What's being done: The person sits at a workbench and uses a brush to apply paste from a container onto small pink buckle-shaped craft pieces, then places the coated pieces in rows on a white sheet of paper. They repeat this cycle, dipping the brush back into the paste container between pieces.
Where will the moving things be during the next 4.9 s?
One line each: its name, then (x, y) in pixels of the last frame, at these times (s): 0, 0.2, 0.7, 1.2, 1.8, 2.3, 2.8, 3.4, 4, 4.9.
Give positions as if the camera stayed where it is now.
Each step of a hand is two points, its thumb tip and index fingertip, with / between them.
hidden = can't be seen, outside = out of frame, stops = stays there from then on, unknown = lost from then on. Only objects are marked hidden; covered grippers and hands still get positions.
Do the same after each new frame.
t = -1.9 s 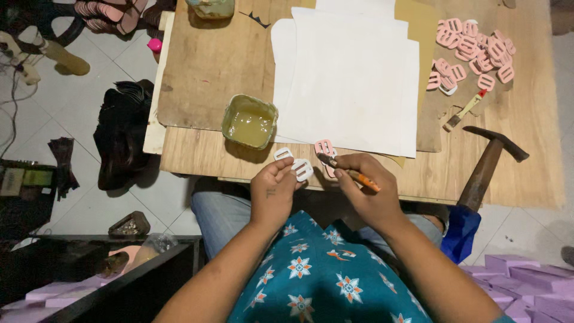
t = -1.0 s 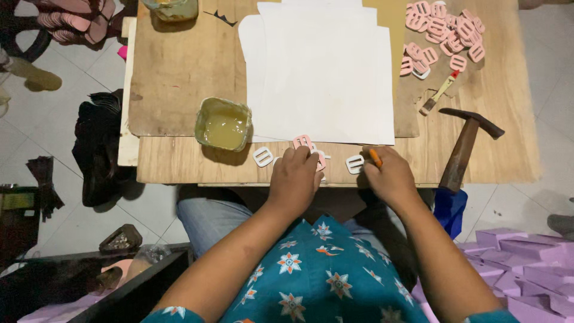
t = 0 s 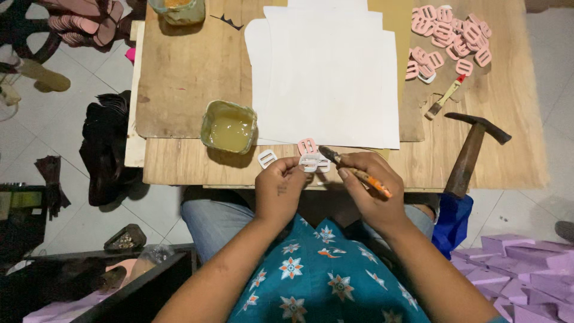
orange-handled paste brush: (355, 172) (336, 182) (345, 189) (377, 169) (407, 151) (333, 127) (244, 116) (313, 146) (309, 181) (354, 173)
pink and white buckle piece: (309, 162) (306, 164) (300, 160) (324, 177) (382, 158) stops
pink and white buckle piece: (323, 165) (323, 165) (323, 165) (323, 165) (310, 169) (301, 172) (269, 177) (268, 164) (270, 166) (299, 165)
left hand: (302, 167)/(304, 161) (304, 168)/(306, 162) (292, 162)/(295, 162) (314, 176)/(316, 175) (319, 175)/(333, 155) (294, 173)/(297, 167) (265, 180)/(262, 171) (269, 172)/(265, 164) (265, 169)/(265, 162) (291, 168)/(288, 160)
right hand: (342, 173)/(343, 160) (327, 187)/(325, 172) (334, 195)/(331, 183) (359, 175)/(355, 166) (395, 154)/(400, 150) (330, 131)/(329, 122) (235, 126)/(237, 114) (306, 147)/(306, 142) (308, 188)/(305, 179) (344, 175)/(342, 171)

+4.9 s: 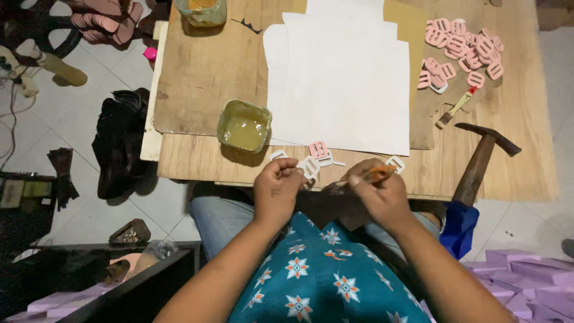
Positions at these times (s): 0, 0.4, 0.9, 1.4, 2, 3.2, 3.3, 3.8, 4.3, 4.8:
orange-handled paste brush: (363, 178) (350, 171) (329, 174) (367, 155) (388, 152) (329, 186) (330, 187) (344, 183) (358, 172) (359, 169)
pink and white buckle piece: (309, 167) (324, 176) (320, 176) (348, 160) (358, 162) stops
pink and white buckle piece: (318, 150) (318, 150) (318, 150) (321, 146) hidden (299, 160) (298, 161) (298, 162) (328, 179) (339, 180)
left hand: (301, 170)/(298, 162) (309, 172)/(311, 167) (311, 180)/(312, 173) (324, 172)/(325, 154) (314, 156)/(317, 142) (292, 171)/(295, 164) (289, 168)/(292, 163) (290, 166)/(294, 164) (319, 179)/(320, 177) (323, 167)/(322, 145)
right hand: (353, 179)/(352, 175) (352, 181)/(350, 168) (321, 186)/(333, 172) (359, 160)/(367, 161) (371, 154)/(375, 157) (322, 193)/(319, 182) (324, 195)/(320, 183) (333, 187)/(332, 177) (344, 179)/(343, 170) (349, 180)/(350, 172)

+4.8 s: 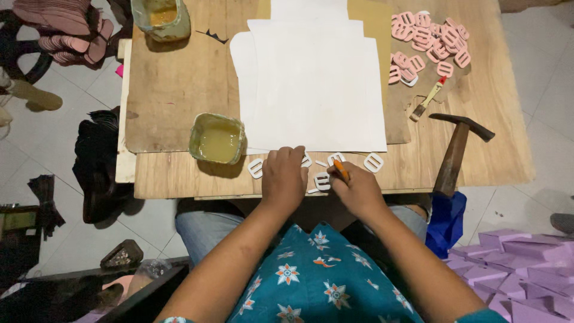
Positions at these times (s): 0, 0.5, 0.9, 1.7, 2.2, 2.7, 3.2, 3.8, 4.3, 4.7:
orange-handled paste brush: (341, 169) (353, 171) (333, 187) (337, 193) (346, 171) (316, 169) (244, 99) stops
pink and white buckle piece: (305, 160) (298, 168) (297, 171) (290, 171) (292, 177) (266, 173) (251, 192) (233, 175) stops
pink and white buckle piece: (276, 174) (276, 174) (276, 174) (276, 174) (276, 174) (276, 174) (276, 174) (274, 176) (283, 187) (314, 191)
left hand: (305, 170)/(302, 148) (294, 171)/(295, 165) (297, 178)/(296, 172) (284, 173)/(288, 170) (283, 179)/(288, 175) (260, 178)/(262, 174) (247, 198)/(248, 193) (231, 187)/(226, 177) (272, 189)/(273, 180) (302, 196)/(303, 192)
right hand: (332, 180)/(332, 172) (344, 168)/(338, 162) (322, 190)/(320, 177) (324, 198)/(322, 188) (335, 171)/(335, 163) (310, 175)/(312, 165) (249, 91)/(254, 98) (287, 182)/(289, 165) (295, 192)/(297, 183) (320, 198)/(321, 186)

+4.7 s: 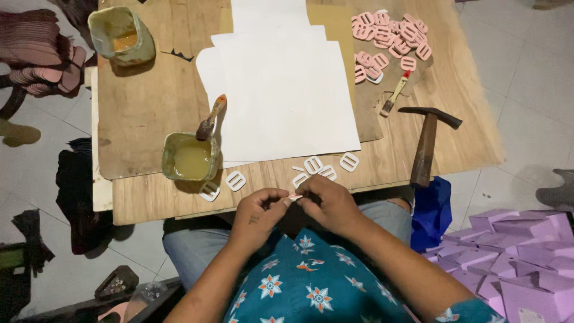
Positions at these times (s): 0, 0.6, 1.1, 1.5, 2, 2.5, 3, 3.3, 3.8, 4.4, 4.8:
pink and white buckle piece: (292, 197) (281, 186) (282, 191) (277, 194) (273, 190) (282, 184) (328, 145) stops
left hand: (285, 202)/(287, 198) (272, 192)/(278, 186) (274, 203)/(280, 185) (274, 202)/(271, 181) (277, 202)/(268, 183) (283, 198)/(274, 177) (326, 158)/(324, 137) stops
right hand: (302, 202)/(302, 191) (329, 150)/(339, 136) (320, 150)/(324, 142) (331, 146)/(346, 131) (312, 149)/(316, 140) (326, 143)/(328, 136) (365, 145)/(367, 141) stops

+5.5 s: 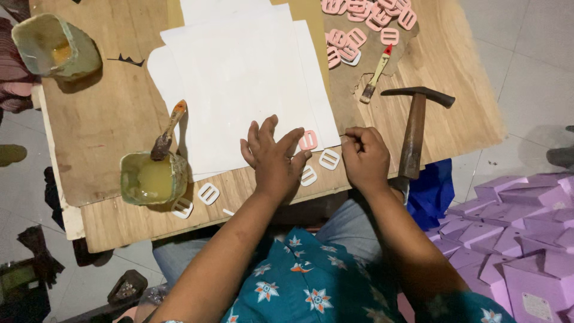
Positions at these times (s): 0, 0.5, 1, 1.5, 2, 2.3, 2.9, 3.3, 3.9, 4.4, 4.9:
pink and white buckle piece: (308, 176) (308, 176) (308, 176) (308, 176) (308, 176) (308, 176) (308, 176) (291, 172) (298, 177) (302, 175) hidden
pink and white buckle piece: hidden hidden hidden hidden hidden hidden (294, 162) (286, 162) (275, 161) (284, 165) (302, 174)
left hand: (308, 156)/(304, 135) (308, 157)/(305, 136) (311, 153)/(304, 135) (311, 155)/(306, 135) (308, 155)/(305, 134) (306, 159)/(298, 128) (298, 183)/(294, 169) (283, 171)/(280, 161) (272, 172)/(268, 152) (290, 178)/(279, 162) (303, 187)/(290, 162)
right hand: (345, 139)/(348, 133) (320, 161)/(318, 144) (321, 159)/(324, 144) (320, 157)/(324, 144) (318, 159)/(321, 142) (310, 163)/(307, 141) (316, 161)/(315, 140) (318, 161)/(318, 139) (303, 179)/(304, 169) (315, 180)/(311, 174) (314, 174)/(312, 164)

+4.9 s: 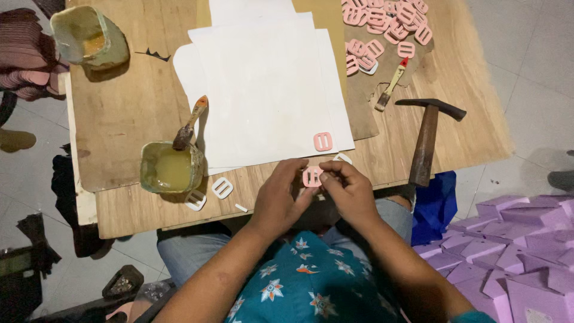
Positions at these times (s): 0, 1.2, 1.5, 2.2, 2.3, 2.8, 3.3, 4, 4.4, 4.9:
pink and white buckle piece: (312, 177) (300, 145) stops
left hand: (315, 188)/(303, 163) (302, 162)/(296, 138) (302, 162)/(297, 139) (302, 161)/(297, 138) (301, 161)/(296, 138) (302, 161)/(297, 138) (302, 161)/(297, 138) (302, 160)/(298, 136) (282, 160)/(282, 134) (300, 182)/(305, 165)
right hand: (324, 178)/(322, 168) (358, 149)/(364, 138) (357, 148)/(364, 138) (358, 148)/(364, 138) (358, 149)/(365, 139) (358, 149)/(364, 139) (357, 148)/(363, 139) (298, 174)/(303, 142) (312, 180)/(319, 162) (318, 181)/(320, 174)

